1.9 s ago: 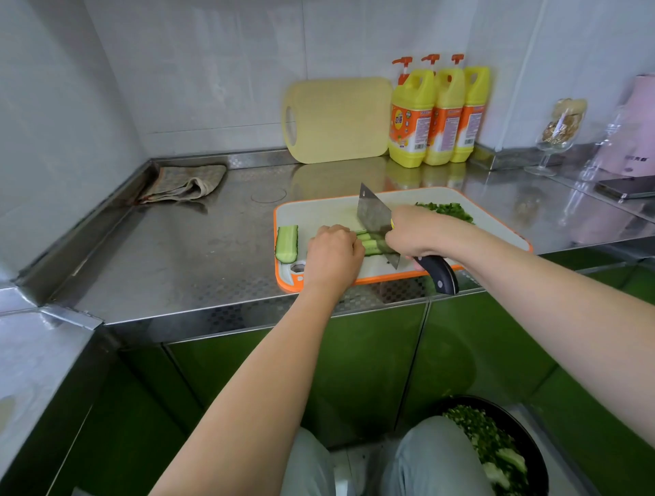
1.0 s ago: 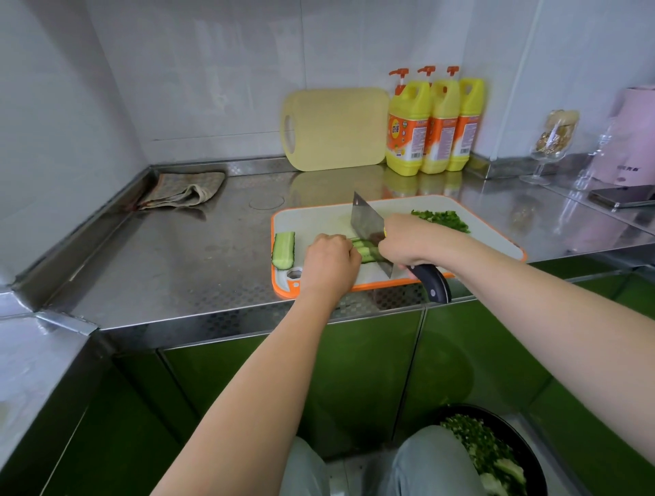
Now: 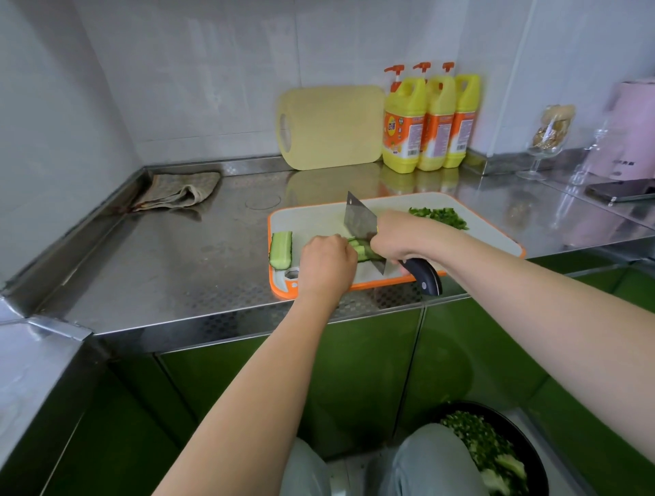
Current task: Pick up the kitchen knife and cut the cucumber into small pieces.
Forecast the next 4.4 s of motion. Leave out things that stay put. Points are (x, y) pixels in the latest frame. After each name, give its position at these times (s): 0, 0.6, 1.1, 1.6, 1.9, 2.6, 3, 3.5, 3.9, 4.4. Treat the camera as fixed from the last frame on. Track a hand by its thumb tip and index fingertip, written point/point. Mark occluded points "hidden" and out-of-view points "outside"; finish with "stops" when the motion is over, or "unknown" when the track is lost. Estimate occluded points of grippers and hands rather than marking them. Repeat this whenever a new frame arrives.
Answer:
cleaver with black handle: (365, 226) (364, 225) (365, 225) (360, 226) (359, 222) (353, 224) (354, 225) (351, 222) (352, 223) (344, 222)
bunch of cucumber strips: (359, 250) (359, 249) (348, 252) (346, 251) (347, 251) (346, 251) (346, 252) (345, 251) stops
left hand: (341, 246)/(338, 262) (341, 248)/(338, 263) (340, 248)/(333, 237) (336, 246)/(334, 252) (335, 246)/(334, 256) (333, 246)/(330, 260) (333, 245)/(332, 257) (338, 246)/(335, 255) (331, 252)/(324, 266) (333, 252)/(328, 259)
right hand: (389, 246)/(389, 253) (389, 243)/(386, 250) (385, 242)/(382, 247) (384, 244)/(383, 246) (378, 245)/(379, 248) (374, 245)/(372, 250) (376, 236)/(376, 242) (373, 244)/(369, 247) (379, 238)/(375, 245) (367, 246)/(366, 250)

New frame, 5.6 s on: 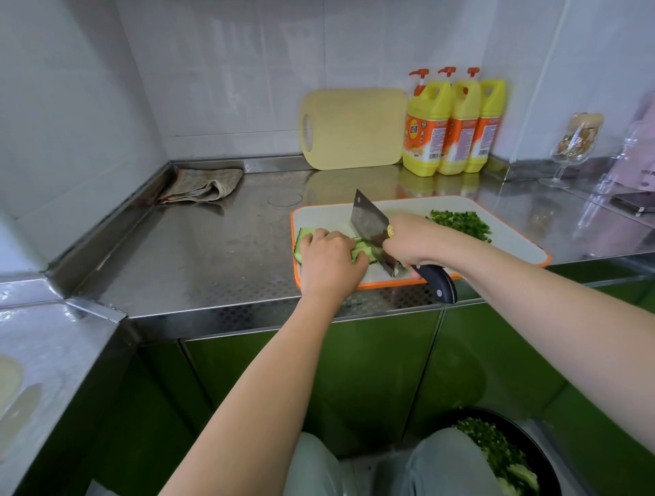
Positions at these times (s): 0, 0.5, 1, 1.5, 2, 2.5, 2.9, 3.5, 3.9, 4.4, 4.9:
cleaver with black handle: (375, 227) (380, 214) (367, 226) (371, 227) (363, 225) (373, 222) (367, 229) (375, 217) (363, 229) (369, 225) (367, 221)
left hand: (356, 251)/(348, 262) (355, 252)/(347, 263) (351, 249)/(348, 261) (349, 251)/(345, 263) (354, 252)/(347, 252) (347, 242)/(339, 247) (347, 244)/(340, 249) (343, 242)/(340, 249) (344, 244)/(337, 250) (366, 266)/(343, 247) (353, 248)/(345, 244)
right hand: (399, 244)/(396, 250) (398, 234)/(396, 239) (392, 244)/(390, 252) (397, 238)/(393, 247) (386, 250)/(385, 253) (398, 235)/(397, 241) (397, 246)/(395, 256) (396, 233)/(395, 238) (390, 248)/(390, 256) (387, 245)/(387, 250) (385, 238)/(391, 243)

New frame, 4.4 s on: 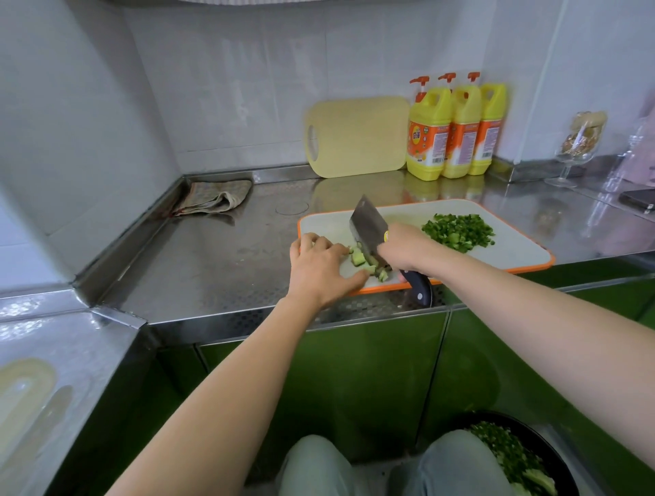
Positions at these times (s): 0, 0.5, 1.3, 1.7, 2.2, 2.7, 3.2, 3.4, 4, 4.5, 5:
cleaver with black handle: (372, 231) (369, 227) (353, 233) (376, 218) (386, 238) (377, 239) (419, 200) (426, 203) (416, 224) (404, 209) (367, 233)
bunch of cucumber strips: (360, 260) (362, 252) (352, 254) (390, 263) (390, 263) (390, 263) (407, 242) (413, 241) (402, 245) (402, 245) (385, 233)
left hand: (369, 270)/(348, 252) (357, 253)/(349, 250) (356, 253)/(351, 255) (337, 243)/(339, 248) (328, 251)/(334, 243) (328, 251)/(332, 237) (414, 273)/(409, 264) (404, 258)/(400, 254) (386, 242)/(383, 244) (386, 209)/(388, 226) (355, 229)/(367, 235)
right hand: (390, 250)/(390, 254) (387, 243)/(393, 248) (379, 254)/(379, 260) (391, 232)/(395, 238) (405, 252)/(406, 261) (398, 254)/(396, 261) (424, 217)/(426, 220) (437, 221)/(437, 225) (439, 240)/(436, 243) (412, 225)/(418, 218) (399, 222)/(394, 219)

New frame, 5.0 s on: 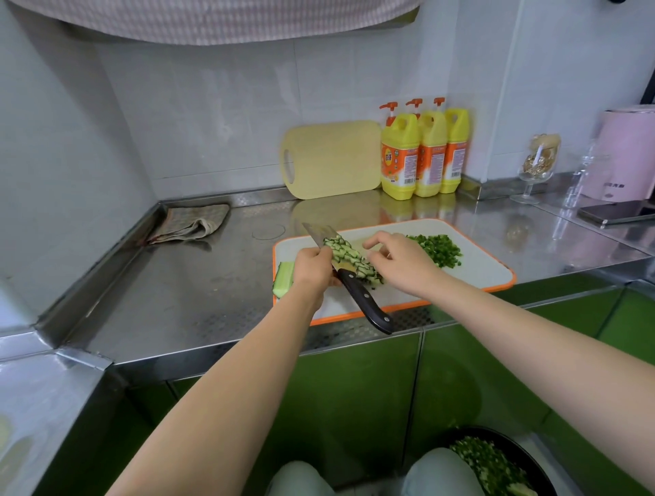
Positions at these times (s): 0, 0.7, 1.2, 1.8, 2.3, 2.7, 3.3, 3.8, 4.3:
cleaver with black handle: (338, 260) (328, 258) (326, 257) (326, 254) (326, 249) (326, 248) (332, 251) (326, 251) (345, 233)
bunch of cucumber strips: (353, 261) (338, 259) (335, 270) (353, 280) (356, 277) (355, 276) (357, 273) (357, 271) (395, 266)
left hand: (326, 255)/(338, 262) (318, 256)/(328, 259) (319, 254)/(330, 256) (321, 248)/(329, 255) (319, 240)/(328, 249) (311, 238)/(323, 247) (313, 242)/(312, 253) (308, 240)/(304, 252) (316, 229)/(327, 241)
right hand: (367, 250)/(363, 246) (348, 250)/(341, 239) (329, 250)/(324, 238) (329, 233)/(327, 231) (341, 242)/(342, 236) (349, 243)/(348, 235) (347, 234)/(342, 225) (347, 227)/(351, 228) (362, 248)/(361, 255)

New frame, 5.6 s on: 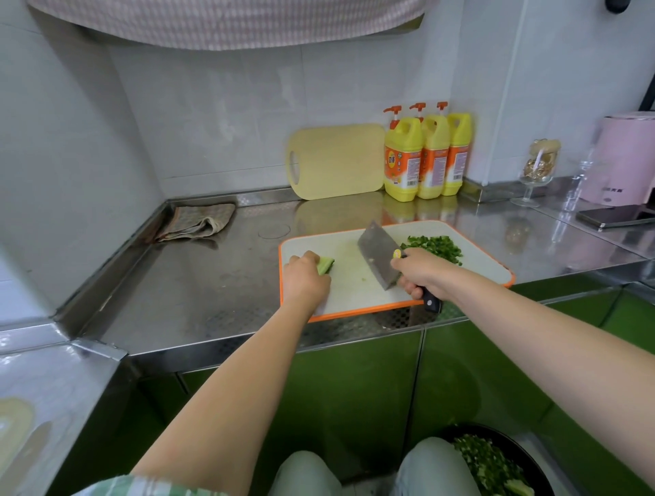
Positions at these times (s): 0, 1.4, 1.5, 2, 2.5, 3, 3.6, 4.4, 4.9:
cleaver with black handle: (381, 255) (372, 245) (373, 243) (400, 235) (378, 257) (390, 250) (366, 259) (350, 255) (349, 257)
cucumber half piece: (321, 267) (328, 266) (330, 267) (330, 267) (347, 266) (329, 265) (337, 277) (334, 271) (333, 272)
left hand: (321, 274)/(314, 256) (325, 268)/(328, 249) (339, 261)/(345, 240) (380, 255)/(378, 236) (348, 264)/(329, 249) (320, 273)/(317, 263) (331, 271)/(322, 278) (332, 268)/(332, 278) (333, 268)/(331, 276)
right hand: (394, 262)/(388, 265) (388, 253)/(384, 256) (389, 251)/(383, 254) (414, 246)/(409, 248) (393, 261)/(390, 267) (400, 258)/(395, 262) (389, 286)/(389, 293) (370, 263)/(365, 270) (368, 259)/(364, 265)

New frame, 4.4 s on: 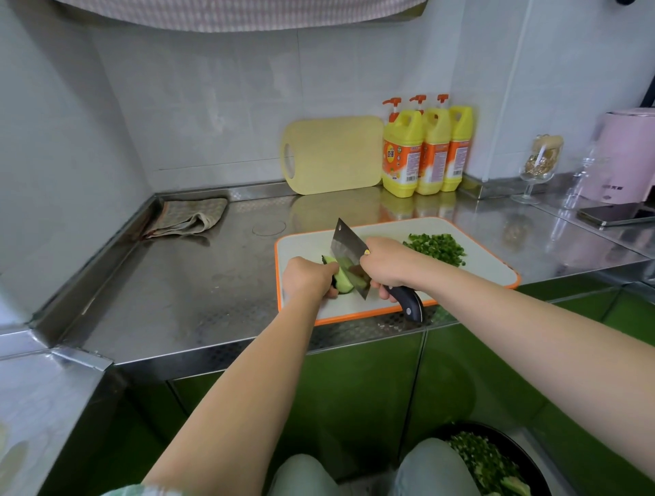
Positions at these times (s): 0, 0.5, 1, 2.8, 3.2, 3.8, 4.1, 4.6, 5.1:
cleaver with black handle: (352, 256) (351, 257) (341, 256) (344, 258) (343, 252) (347, 254) (348, 254) (348, 258) (335, 257)
right hand: (374, 264)/(368, 271) (372, 260)/(366, 265) (354, 270)/(356, 278) (362, 271)/(360, 281) (364, 282)/(358, 285) (370, 263)/(361, 270) (370, 263)/(362, 272) (371, 265)/(365, 275) (348, 273)/(352, 281)

